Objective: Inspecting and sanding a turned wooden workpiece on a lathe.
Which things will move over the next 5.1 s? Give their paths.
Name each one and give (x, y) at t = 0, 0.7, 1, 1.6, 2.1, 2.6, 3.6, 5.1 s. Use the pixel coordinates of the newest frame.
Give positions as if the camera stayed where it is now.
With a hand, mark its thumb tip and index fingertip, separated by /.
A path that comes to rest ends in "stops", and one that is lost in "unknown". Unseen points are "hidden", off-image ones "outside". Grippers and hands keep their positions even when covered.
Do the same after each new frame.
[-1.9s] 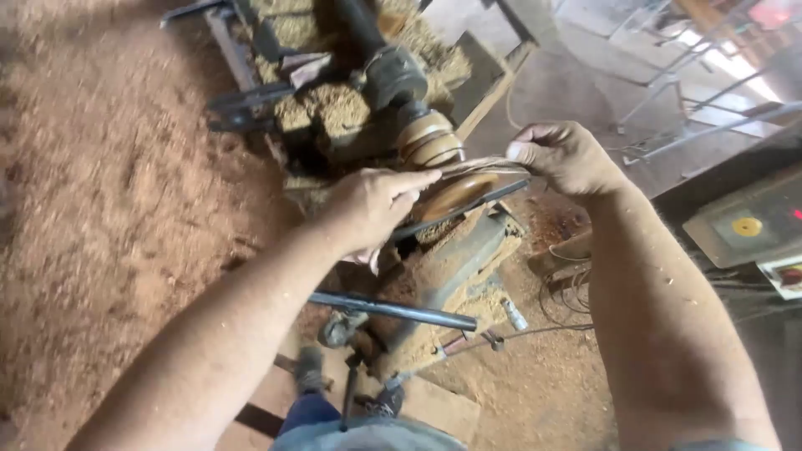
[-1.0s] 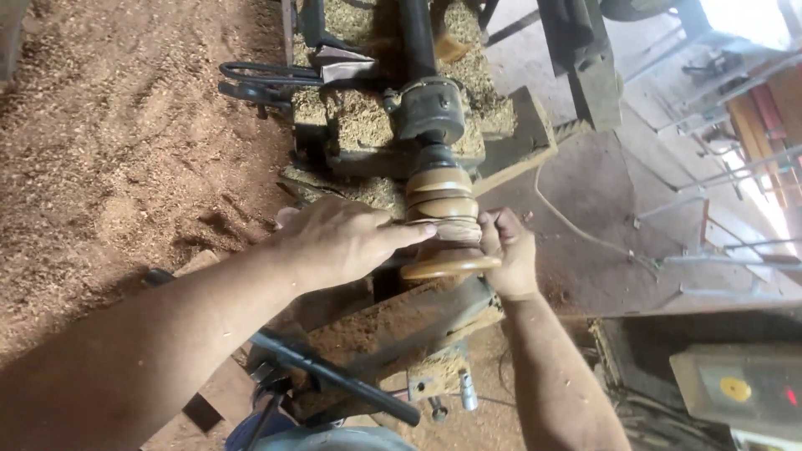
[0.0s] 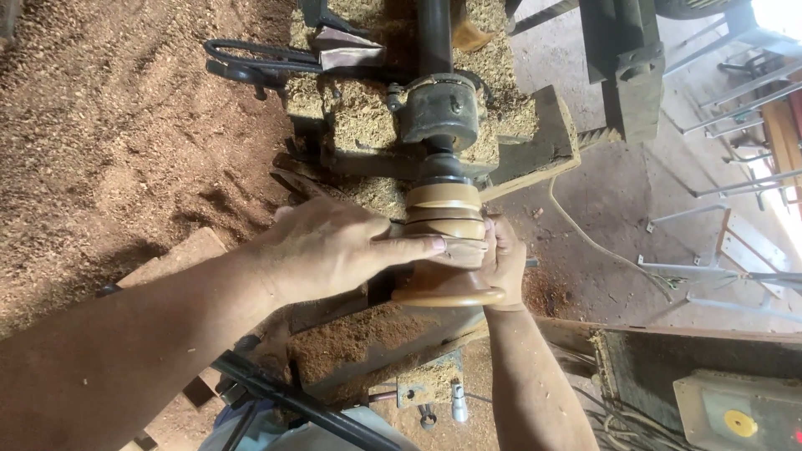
folded brownish sanding cloth strip: (461, 251) (463, 238) (463, 237) (464, 253) (464, 253) (460, 221) stops
left hand: (387, 248)/(431, 248) (386, 234)/(434, 233) (386, 229)/(435, 228) (400, 258)/(445, 256) (397, 252)/(441, 253) (392, 228)/(432, 214) (385, 221)/(420, 205) (380, 217)/(433, 210)
right hand: (487, 223)/(473, 240) (501, 211)/(482, 225) (496, 212)/(483, 223) (491, 230)/(475, 237) (484, 229)/(471, 234) (507, 204)/(488, 214) (493, 205)/(477, 225) (499, 200)/(487, 215)

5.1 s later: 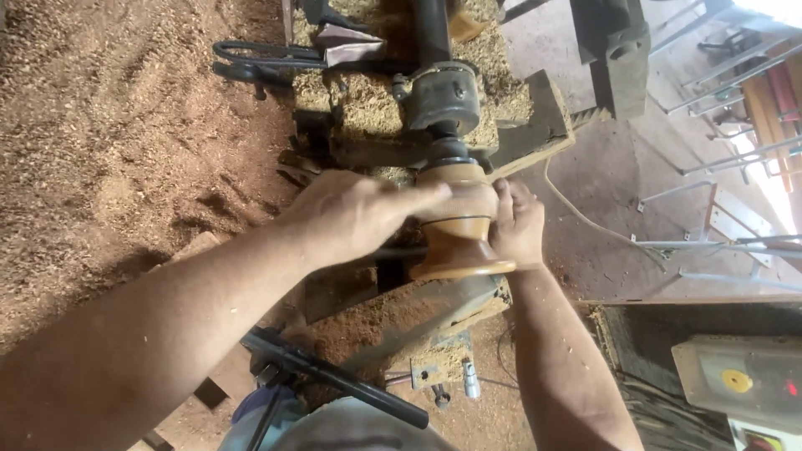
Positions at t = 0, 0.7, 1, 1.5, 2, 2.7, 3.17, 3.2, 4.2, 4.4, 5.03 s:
folded brownish sanding cloth strip: (465, 200) (459, 211) (464, 213) (479, 215) (480, 196) (461, 196) (458, 197) (458, 198) (465, 200) (465, 200) (468, 237)
left hand: (396, 204)/(445, 194) (415, 231)/(437, 184) (404, 187)/(396, 190) (423, 232)/(428, 192) (405, 200)/(443, 185) (404, 206)/(429, 200) (405, 204)/(428, 199) (405, 204)/(427, 199) (408, 210)/(445, 193) (407, 214)/(443, 200) (415, 232)/(466, 235)
right hand: (502, 185)/(490, 201) (511, 198)/(502, 197) (540, 260)/(522, 223) (544, 233)/(540, 202) (514, 182)/(517, 187) (493, 181)/(481, 176) (492, 180)/(478, 179) (491, 180)/(477, 180) (497, 196)/(479, 199) (500, 195)/(484, 205) (497, 209)/(483, 214)

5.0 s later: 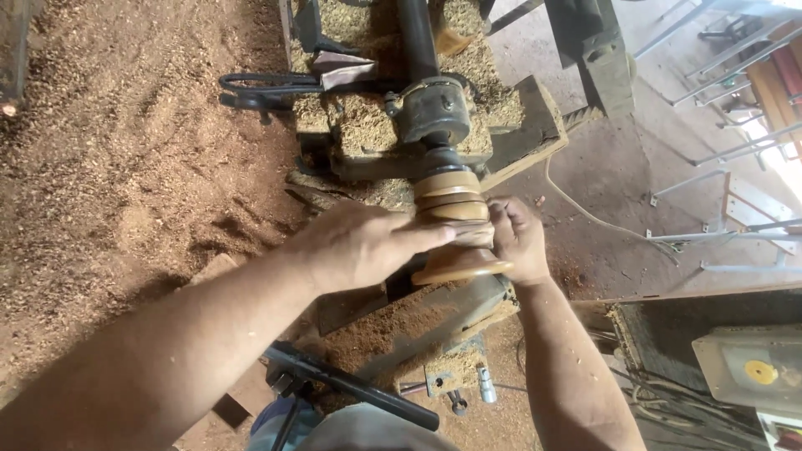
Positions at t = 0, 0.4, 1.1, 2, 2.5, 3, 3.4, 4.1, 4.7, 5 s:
folded brownish sanding cloth strip: (467, 233) (468, 230) (465, 216) (523, 214) (469, 189) (458, 184) (459, 187) (458, 188) (454, 186) (451, 183)
left hand: (415, 231)/(462, 230) (413, 232)/(453, 228) (413, 210)/(410, 204) (496, 242)/(504, 199) (420, 199)/(461, 179) (404, 202)/(448, 187) (402, 201)/(445, 185) (427, 192)/(450, 170) (428, 187)/(429, 185) (420, 185)/(420, 187)
right hand: (495, 205)/(482, 210) (495, 209)/(481, 211) (527, 194)/(523, 192) (600, 228)/(582, 213) (482, 187)/(497, 188) (467, 191)/(483, 192) (483, 183)/(497, 189) (484, 189)/(497, 202) (478, 186)/(493, 187) (466, 182)/(479, 193)

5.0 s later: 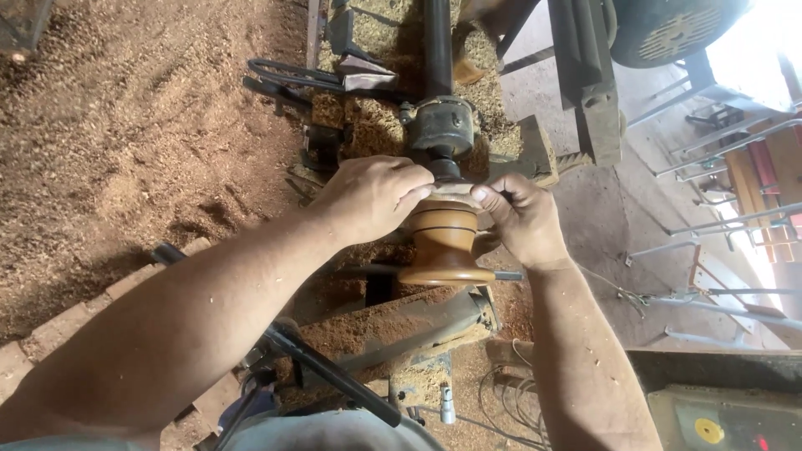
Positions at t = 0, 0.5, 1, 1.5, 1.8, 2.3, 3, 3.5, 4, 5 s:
left hand: (424, 189)/(424, 191) (419, 183)/(418, 194) (414, 184)/(419, 191) (414, 185)/(414, 196) (417, 187)/(411, 201) (427, 197)/(417, 209) (422, 199)/(412, 206) (421, 197)/(407, 207) (420, 197)/(409, 205) (419, 199)/(406, 213)
right hand: (467, 194)/(477, 207) (466, 182)/(481, 201) (469, 181)/(481, 198) (461, 183)/(473, 203) (462, 192)/(477, 211) (468, 208)/(488, 225) (476, 204)/(494, 219) (477, 202)/(492, 219) (476, 202)/(489, 217) (478, 209)/(495, 228)

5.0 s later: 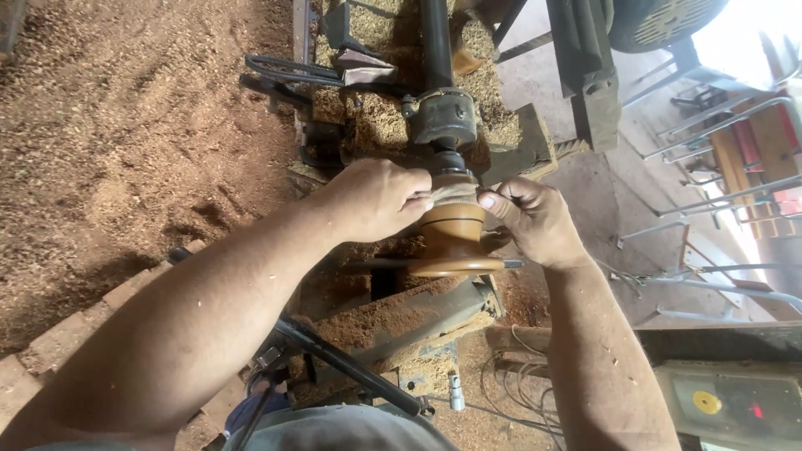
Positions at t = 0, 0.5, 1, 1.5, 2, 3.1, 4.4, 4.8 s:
folded brownish sanding cloth strip: (454, 194) (462, 217) (454, 192) (459, 193) (479, 198) (482, 195) (468, 194) (469, 196)
left hand: (424, 194)/(413, 208) (431, 212)/(419, 224) (424, 192)/(408, 210) (431, 191)/(409, 203) (449, 190)/(440, 194) (460, 197)/(457, 193) (433, 204)/(439, 202) (432, 209)/(443, 201)
right hand: (483, 200)/(499, 218) (483, 227)/(496, 239) (483, 197)/(496, 216) (484, 201)/(489, 219) (499, 207)/(505, 232) (498, 202)/(493, 200) (488, 197)/(487, 194) (490, 195)/(488, 198)

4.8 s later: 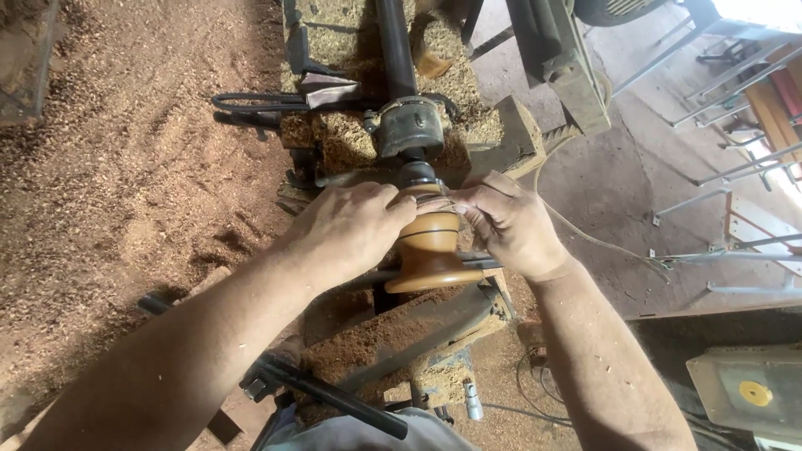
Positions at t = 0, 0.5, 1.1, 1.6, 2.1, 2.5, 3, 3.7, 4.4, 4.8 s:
folded brownish sanding cloth strip: (434, 203) (436, 203) (438, 204) (451, 239) (444, 216) (436, 203) (429, 192) (424, 184) (428, 191) (429, 198)
left hand: (400, 220)/(412, 210) (399, 219)/(417, 206) (403, 216)/(415, 212) (416, 240)/(431, 252) (402, 214)/(397, 236) (395, 204)/(403, 219) (391, 199)/(400, 205) (393, 191)/(402, 196) (396, 195)/(391, 214) (393, 201)/(389, 216)
right hand: (452, 201)/(451, 203) (460, 205)/(455, 207) (462, 214)/(460, 216) (469, 240)/(466, 239) (467, 227)/(468, 223) (461, 203)/(458, 199) (456, 194)/(451, 188) (448, 188)/(447, 185) (455, 196)/(453, 195) (458, 201)/(454, 197)

